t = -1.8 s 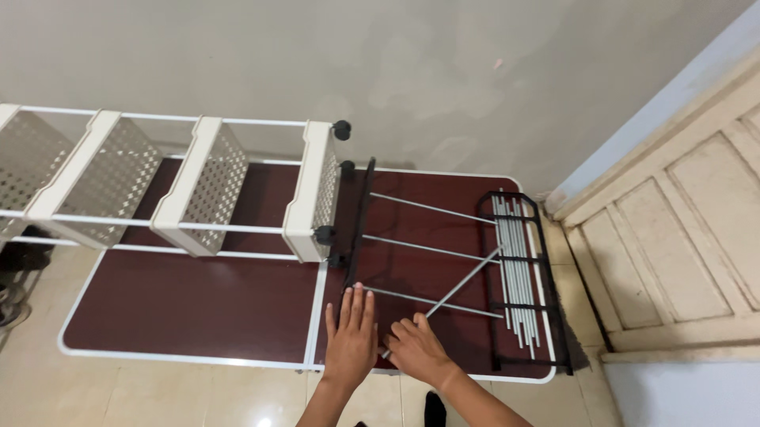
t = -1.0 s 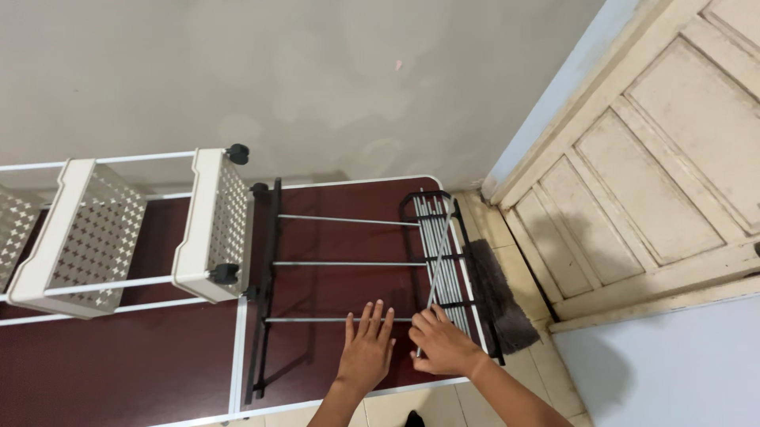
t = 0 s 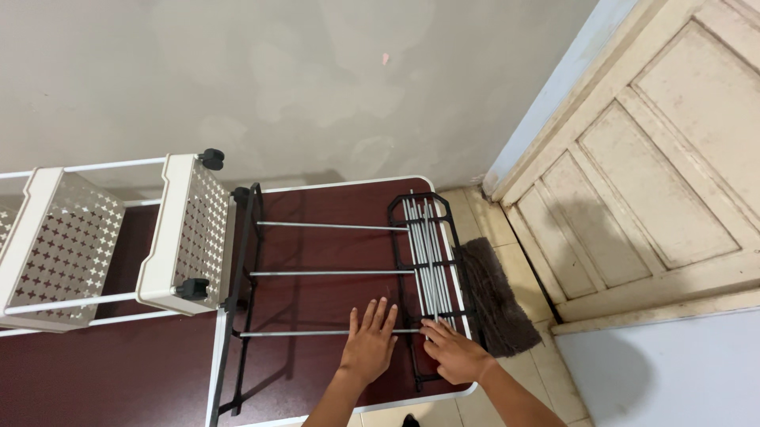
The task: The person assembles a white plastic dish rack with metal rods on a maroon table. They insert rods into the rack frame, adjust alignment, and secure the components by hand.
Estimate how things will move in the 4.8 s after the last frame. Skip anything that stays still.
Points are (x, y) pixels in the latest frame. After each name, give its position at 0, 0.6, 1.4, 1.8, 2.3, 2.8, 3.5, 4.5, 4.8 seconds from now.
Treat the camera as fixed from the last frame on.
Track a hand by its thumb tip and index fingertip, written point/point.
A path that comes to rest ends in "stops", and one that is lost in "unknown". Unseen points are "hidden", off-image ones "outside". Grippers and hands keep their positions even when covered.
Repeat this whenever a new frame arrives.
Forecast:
left hand: (394, 337)/(392, 306) (384, 344)/(382, 313) (368, 351)/(366, 319) (360, 353)/(358, 319) (353, 354)/(350, 320) (345, 356)/(342, 321) (319, 349)/(314, 312) (256, 360)/(218, 317) (244, 353)/(214, 321)
right hand: (444, 364)/(433, 351) (443, 344)/(447, 330) (440, 334)/(444, 322) (437, 337)/(443, 323) (440, 340)/(441, 324) (438, 335)/(446, 322) (390, 331)/(401, 301) (287, 343)/(288, 316) (264, 347)/(261, 325)

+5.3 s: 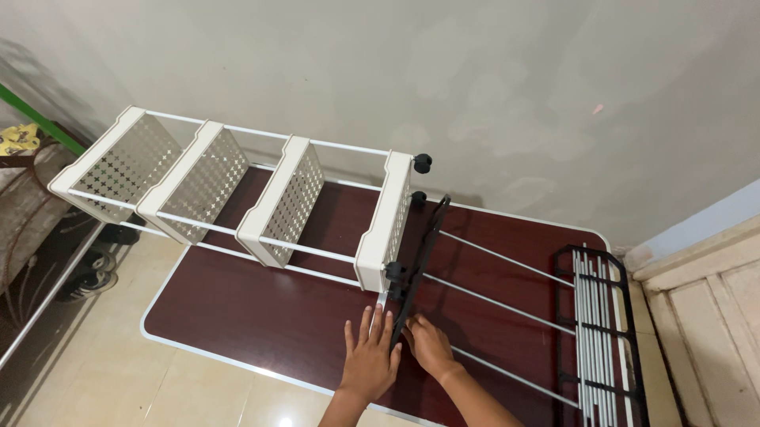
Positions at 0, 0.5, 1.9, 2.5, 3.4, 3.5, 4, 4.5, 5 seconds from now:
silver metal rod: (489, 365) (499, 369) (530, 296) (550, 298) (582, 347) (582, 348) (576, 346) (582, 344) hidden
black plastic rack side frame: (416, 280) (413, 280) (416, 289) (411, 295) stops
left hand: (397, 346)/(387, 314) (395, 346)/(387, 314) (422, 361)/(417, 320) (473, 385)/(473, 342) (529, 402)/(533, 360) (530, 401)/(532, 359) (527, 402)/(529, 361) (534, 396)/(539, 356) (525, 392)/(530, 351)
right hand: (405, 329)/(405, 323) (403, 331)/(401, 320) (481, 368)/(461, 346) (531, 382)/(521, 354) (575, 414)/(571, 385) (575, 415)/(570, 386) (568, 422)/(567, 390) (566, 405)/(576, 379) (559, 395)/(571, 370)

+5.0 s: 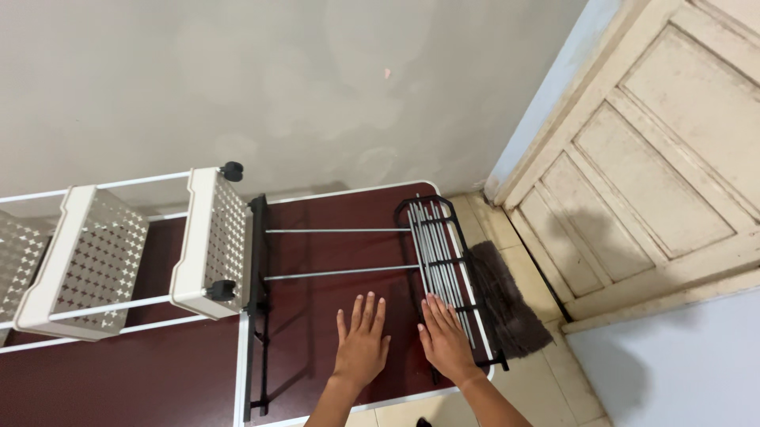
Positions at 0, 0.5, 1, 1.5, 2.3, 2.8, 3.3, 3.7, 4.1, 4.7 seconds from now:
silver metal rod: (342, 272) (342, 272) (342, 272) (342, 272) (342, 272) (347, 271) (351, 269) (357, 271) (363, 256) (353, 223)
black plastic rack side frame: (258, 301) (258, 301) (258, 301) (258, 301) (258, 273) (257, 273) (255, 279) (256, 278) (259, 281) (261, 289)
left hand: (387, 338)/(380, 301) (352, 336)/(345, 299) (328, 337)/(321, 299) (294, 324)/(282, 290) (273, 305)/(251, 270) (257, 310)/(246, 280) (256, 314)/(245, 286) (258, 316)/(245, 284) (260, 314)/(247, 284) (279, 322)/(259, 290)
right hand: (420, 326)/(424, 300) (402, 330)/(406, 305) (382, 329)/(386, 303) (345, 316)/(346, 292) (279, 283)/(275, 269) (273, 280)/(270, 275) (266, 280)/(264, 275) (270, 282)/(270, 277) (285, 287)/(279, 281) (326, 289)/(308, 285)

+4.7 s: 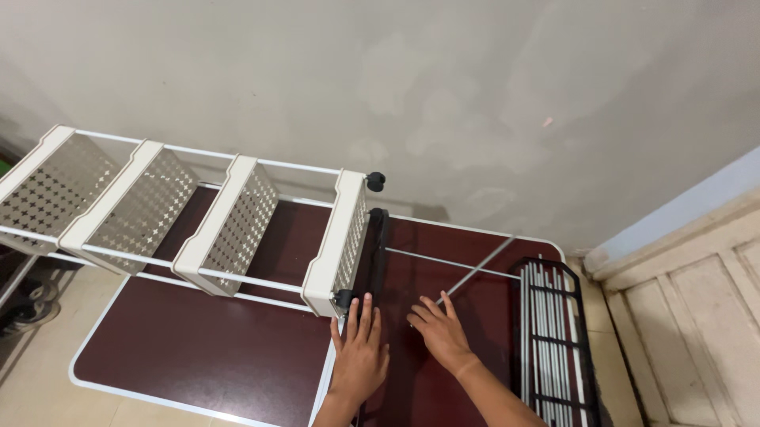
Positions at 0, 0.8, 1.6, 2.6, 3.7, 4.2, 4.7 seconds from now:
silver metal rod: (475, 270) (469, 286) (520, 306) (520, 345) hidden hidden hidden
left hand: (384, 348)/(375, 310) (412, 387)/(412, 346) (460, 405)/(463, 362) (483, 426)/(485, 383) (472, 416)/(475, 373) (440, 383)/(444, 341) (418, 369)/(419, 327)
right hand: (429, 327)/(411, 316) (466, 366)/(454, 341) (522, 403)/(516, 377) outside/(530, 402) (512, 423)/(518, 394) (484, 398)/(492, 369) (464, 378)/(470, 349)

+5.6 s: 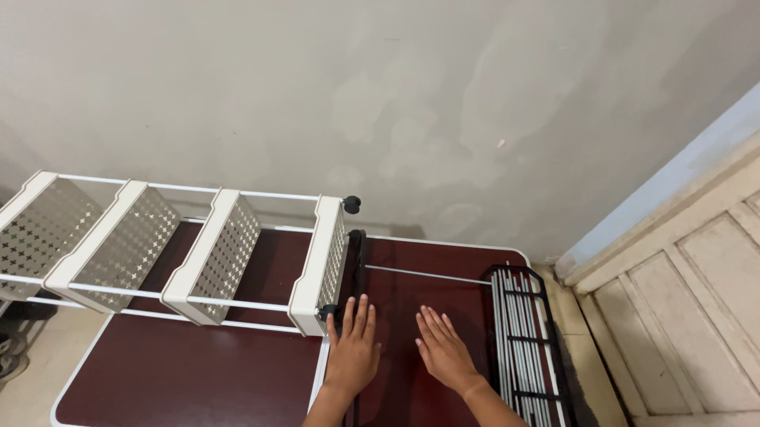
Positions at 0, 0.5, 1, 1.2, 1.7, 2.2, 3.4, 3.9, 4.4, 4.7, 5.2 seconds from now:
silver metal rod: (427, 274) (427, 274) (427, 274) (427, 274) (427, 274) (428, 273) (441, 256) (439, 237) (431, 237) (437, 249) (459, 275)
black plastic rack side frame: (354, 325) (354, 325) (354, 325) (354, 325) (355, 306) (353, 303) (353, 300) (354, 304) (340, 321) stops
left hand: (377, 346)/(369, 308) (375, 313)/(363, 278) (374, 303)/(361, 268) (373, 298)/(361, 266) (372, 286)/(360, 253) (361, 288)/(356, 257) (356, 288)/(353, 258) (358, 296)/(350, 263) (388, 316)/(376, 282) (395, 329)/(387, 292) (409, 351)/(404, 313)
right hand: (418, 340)/(419, 315) (412, 312)/(411, 290) (407, 297)/(405, 276) (401, 294)/(398, 275) (377, 276)/(375, 262) (363, 271)/(361, 270) (386, 280)/(376, 275) (415, 297)/(404, 290) (432, 306)/(416, 298) (445, 316)/(424, 304) (462, 351)/(447, 332)

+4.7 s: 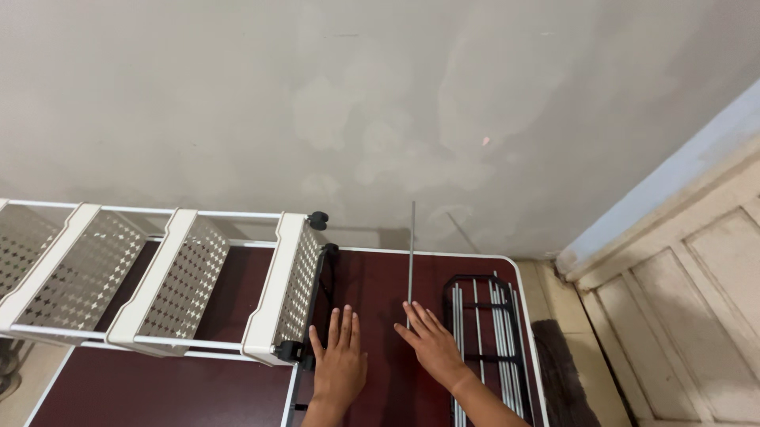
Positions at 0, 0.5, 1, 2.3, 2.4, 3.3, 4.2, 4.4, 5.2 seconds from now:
silver metal rod: (411, 261) (435, 290) (462, 327) (485, 356) (486, 356) hidden hidden hidden hidden
left hand: (363, 356)/(353, 315) (377, 381)/(371, 338) (394, 410)/(391, 365) (429, 423)/(425, 379) (429, 424)/(425, 380) outside/(414, 385) (363, 420)/(354, 378) (343, 423)/(333, 376) (304, 424)/(287, 389)
right hand: (419, 336)/(396, 324) (437, 374)/(421, 354) (462, 418)/(448, 392) outside outside outside/(489, 424) outside/(442, 395) (426, 425)/(426, 393) (366, 421)/(364, 389)

